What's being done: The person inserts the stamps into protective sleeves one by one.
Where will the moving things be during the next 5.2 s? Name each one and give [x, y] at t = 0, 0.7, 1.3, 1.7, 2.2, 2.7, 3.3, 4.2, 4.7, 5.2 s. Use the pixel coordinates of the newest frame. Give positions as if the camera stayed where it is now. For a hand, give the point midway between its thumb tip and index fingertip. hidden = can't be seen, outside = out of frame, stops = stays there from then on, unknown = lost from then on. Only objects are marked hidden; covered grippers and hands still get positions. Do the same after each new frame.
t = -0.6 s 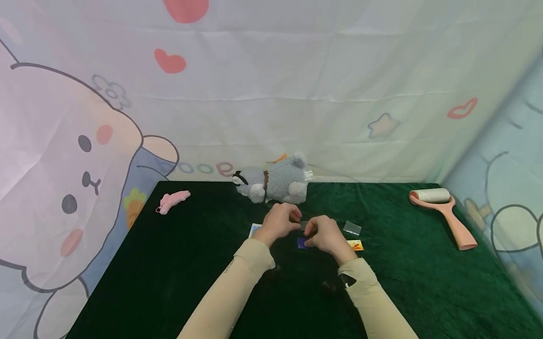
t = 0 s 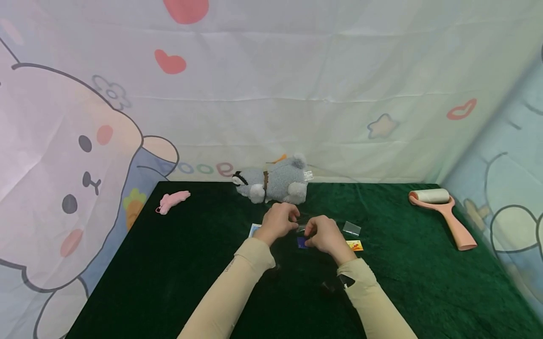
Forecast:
dark blue stamp: [303, 242] [301, 242] [301, 243] [302, 240] [303, 235] [300, 226] [300, 220] [299, 208] stops
clear plastic sleeve: [302, 226] [293, 217] [286, 215] [285, 215] [286, 217] [287, 218] stops
left hand: [295, 217] [285, 212] [278, 209] [276, 209] [278, 211] [279, 211] [281, 212] [284, 217] stops
right hand: [301, 235] [298, 235] [298, 231] [300, 228] [299, 222] [297, 218] [299, 211] [301, 204] stops

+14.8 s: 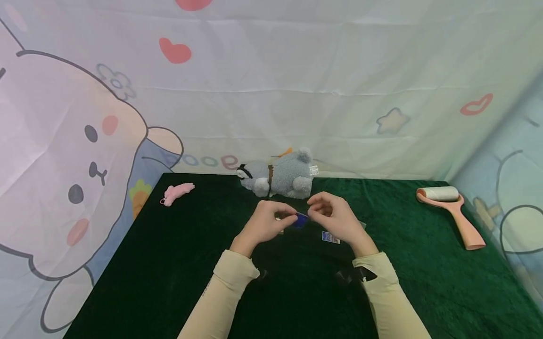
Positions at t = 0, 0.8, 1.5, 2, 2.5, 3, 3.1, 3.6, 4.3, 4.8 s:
blue and white patterned stamp: [331, 237] [331, 237] [331, 237] [331, 237] [331, 237] [332, 238] [333, 239] [346, 224] [340, 207] [328, 207]
clear plastic sleeve: hidden hidden [331, 221] [331, 221] [331, 221] [331, 221] [331, 221] [331, 221] [331, 214] [315, 215]
left hand: [294, 214] [292, 219] [294, 219] [303, 214] [319, 210] [324, 211] [325, 211] [325, 215] [323, 209] [309, 211]
right hand: [304, 206] [317, 212] [325, 221] [326, 225] [328, 228] [329, 229] [331, 228] [344, 217] [336, 200] [325, 200]

